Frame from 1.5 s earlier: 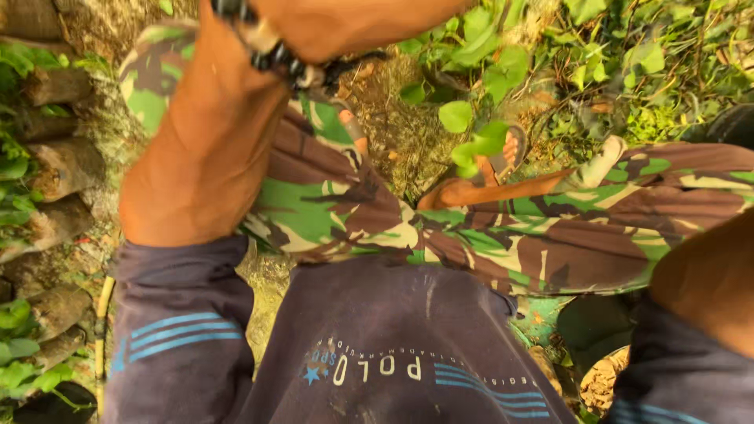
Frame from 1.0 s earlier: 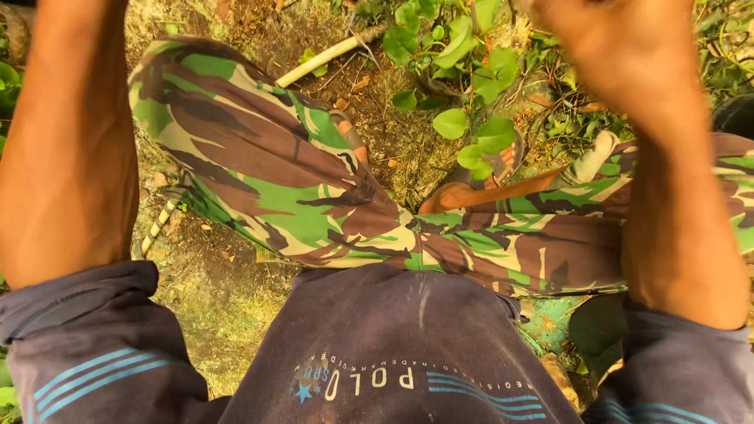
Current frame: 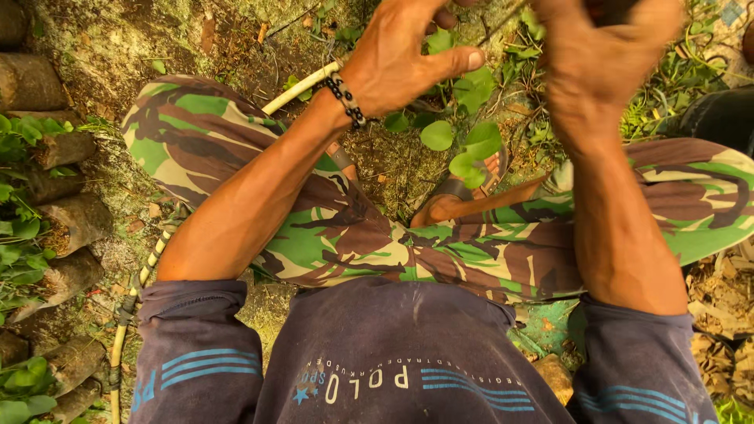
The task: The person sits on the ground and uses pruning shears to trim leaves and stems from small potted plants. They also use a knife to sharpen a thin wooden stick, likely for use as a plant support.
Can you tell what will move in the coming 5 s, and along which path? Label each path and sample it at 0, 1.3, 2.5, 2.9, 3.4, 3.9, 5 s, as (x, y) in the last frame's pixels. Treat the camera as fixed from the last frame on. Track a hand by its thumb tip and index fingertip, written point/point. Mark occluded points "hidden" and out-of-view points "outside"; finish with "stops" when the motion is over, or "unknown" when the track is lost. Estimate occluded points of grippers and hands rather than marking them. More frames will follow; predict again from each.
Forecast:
red-handled pruning shears: (607, 12) hidden (688, 115) (502, 142) (608, 77) (669, 79) (522, 121)
thin wooden stick: (504, 22) (546, 98) (499, 127) (510, 116) (512, 129) (490, 132) (495, 132)
left hand: (482, 56)/outside (500, 139)/(521, 107) (408, 177)/(434, 155) (477, 141)/(504, 107) (441, 174)/(472, 145) (407, 186)/(438, 160) (452, 160)/(480, 134)
right hand: (568, 4)/(586, 7) (552, 173)/(569, 129) (729, 75)/(692, 93) (496, 155)/(514, 125) (613, 92)/(615, 68) (673, 92)/(664, 80) (525, 129)/(534, 110)

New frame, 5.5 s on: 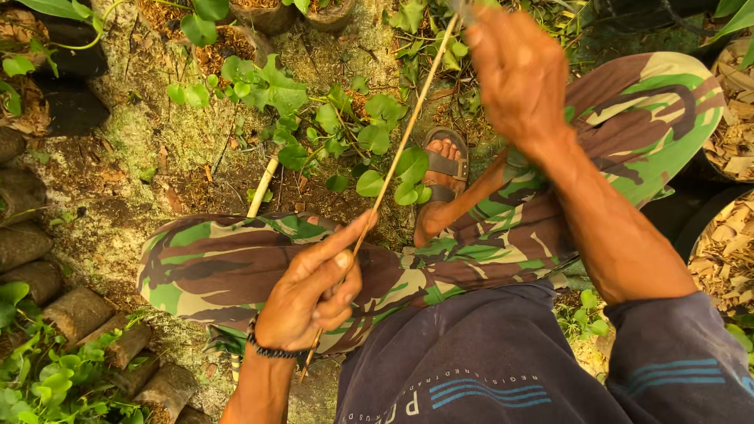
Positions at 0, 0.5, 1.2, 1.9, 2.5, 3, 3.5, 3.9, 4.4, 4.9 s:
red-handled pruning shears: (467, 14) (383, 174) (433, 56) (437, 18) (460, 52) (420, 175) (379, 228) (398, 227) (392, 213) (389, 213)
thin wooden stick: (389, 177) (373, 160) (382, 174) (385, 185) (379, 192) (362, 205) (368, 220) hidden hidden hidden
left hand: (344, 259)/(367, 220) (355, 202)/(371, 162) (345, 255)/(362, 213) (335, 291)/(357, 251) (340, 305)/(352, 268) (357, 219)/(367, 211) (366, 232)/(372, 228) (373, 246)/(378, 234) (354, 229)/(359, 217) (361, 230)/(371, 221)
right hand: (492, 32)/(487, 26) (398, 175)/(394, 148) (443, 63)/(442, 50) (463, 24)/(465, 15) (415, 58)/(412, 60) (397, 181)/(376, 152) (390, 230)/(347, 192) (387, 206)/(369, 179) (388, 211)/(358, 170) (391, 224)/(359, 177)

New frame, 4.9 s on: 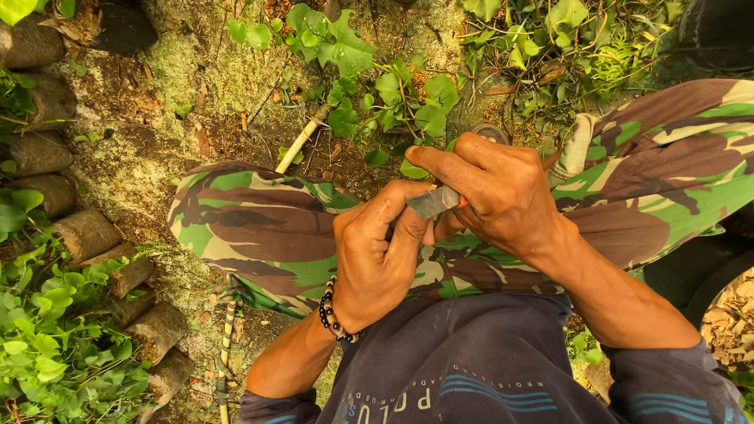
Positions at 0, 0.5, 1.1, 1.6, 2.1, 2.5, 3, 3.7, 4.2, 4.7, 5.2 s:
red-handled pruning shears: (447, 198) (468, 181) (452, 190) (467, 116) (490, 118) (493, 156) (443, 111) (433, 136) (428, 152) outside (426, 150)
thin wooden stick: hidden hidden hidden (211, 113) (419, 50) (434, 87) (445, 83) (479, 127) (434, 127) (449, 164) (433, 130)
left hand: (422, 209)/(431, 202) (428, 195)/(441, 191) (435, 199)/(452, 208) (420, 247)/(422, 242) (460, 262)/(465, 245) (437, 109)/(444, 72) (429, 131)/(429, 123) (404, 214)/(409, 194) (417, 163)/(428, 166) (396, 226)/(416, 224) (409, 178)/(429, 173)
right hand: (442, 210)/(428, 154) (454, 200)/(443, 141) (445, 174)/(430, 141) (428, 132)/(408, 134) (438, 129)/(434, 118) (445, 147)/(451, 136) (451, 126)/(445, 75) outside (435, 167)/(428, 126) (613, 6)/outside (437, 163)/(434, 129)

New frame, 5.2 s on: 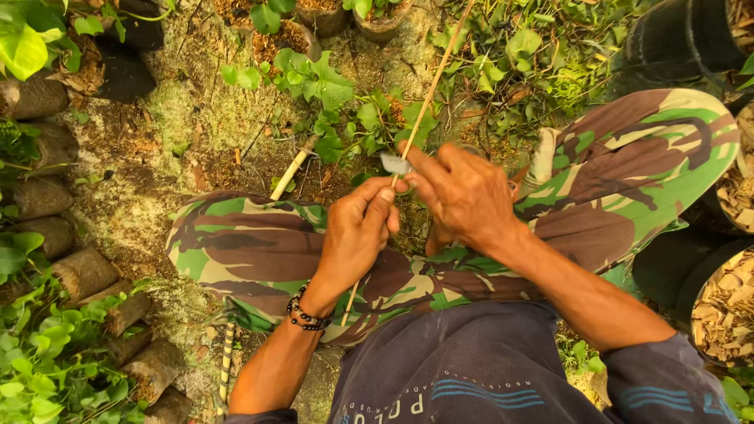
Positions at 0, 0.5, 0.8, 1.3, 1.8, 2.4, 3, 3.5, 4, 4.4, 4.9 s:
red-handled pruning shears: (403, 166) (551, 22) (418, 151) (470, 81) (572, 77) (488, 125) (424, 161) (537, 78) (448, 118) (452, 119) (443, 122)
thin wooden stick: (408, 148) (433, 199) (402, 164) (420, 174) (431, 198) (386, 242) (381, 259) hidden hidden hidden hidden
left hand: (390, 192)/(408, 188) (377, 253)/(396, 242) (375, 218)/(396, 197) (378, 236)/(401, 211) (371, 270)/(388, 244) (418, 201)/(426, 179) (409, 162)/(425, 175) (346, 240)/(369, 239) (170, 219)/(176, 221) (226, 219)/(230, 216) (161, 181)/(165, 174)
right hand: (413, 178)/(408, 148) (560, 41)/(553, 16) (435, 155)/(431, 133) (483, 95)/(476, 67) (571, 40)/(543, 47) (437, 129)/(438, 110) (421, 160)/(408, 124) (501, 57)/(501, 44) (426, 121)/(427, 111) (430, 120)/(429, 110) (420, 124)/(421, 114)

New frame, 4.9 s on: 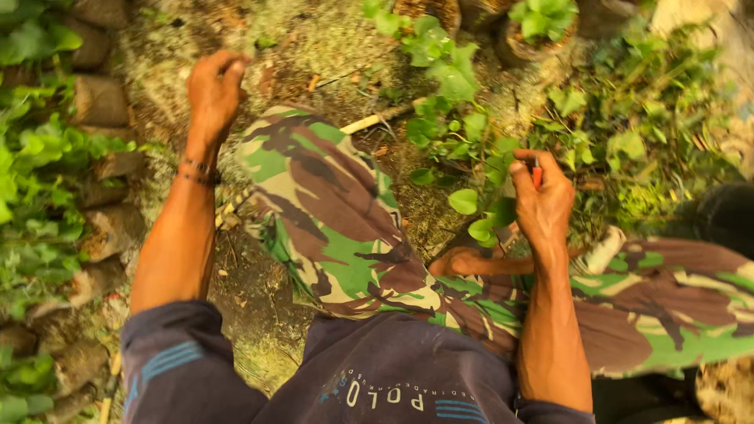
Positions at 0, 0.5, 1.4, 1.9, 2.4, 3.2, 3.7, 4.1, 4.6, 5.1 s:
red-handled pruning shears: (536, 174) (549, 174) (561, 163) (611, 172) (697, 218) (538, 168) (530, 152) (531, 148) (583, 154) (599, 166)
green vine cutting: hidden hidden hidden hidden hidden (477, 114) (486, 121) (494, 119) (512, 99) (543, 100)
left hand: (237, 63)/(244, 59) (348, 28)/(342, 37) (517, 116)/(520, 113) unknown
right hand: (516, 164)/(520, 154) (525, 159)/(533, 151) (539, 147)/(540, 139) (588, 151)/(575, 151) (686, 164)/(683, 155) (514, 162)/(521, 147) (520, 147)/(526, 150) (517, 143)/(527, 144) (579, 135)/(558, 129) (584, 136)/(582, 136)

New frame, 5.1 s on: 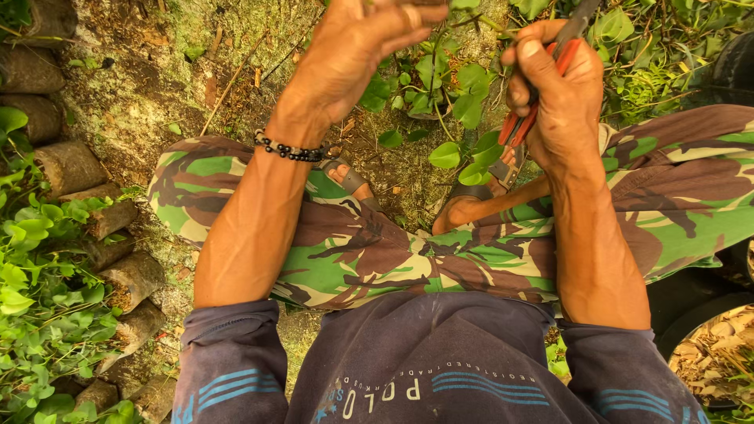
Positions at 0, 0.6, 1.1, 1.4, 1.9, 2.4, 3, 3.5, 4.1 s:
red-handled pruning shears: (554, 71) (589, 52) (576, 57) (593, 40) (524, 38) (654, 24) (611, 49) (594, 92) (578, 134)
green vine cutting: (469, 16) outside outside outside (488, 10) (505, 30) (511, 97) (540, 167) (510, 82)
left hand: (414, 21)/outside (452, 20)/outside outside outside (469, 11)/outside (480, 80)/(494, 43) (466, 154)/(495, 125) (502, 208)/(528, 170) (506, 129)/(520, 84)
right hand: (527, 43)/(527, 43) (564, 26)/(566, 22) (545, 35)/(548, 34) (567, 36)/outside (516, 55)/(534, 14) (630, 18)/outside (584, 42)/(602, 5) outside/(680, 10) (611, 119)/(579, 78)

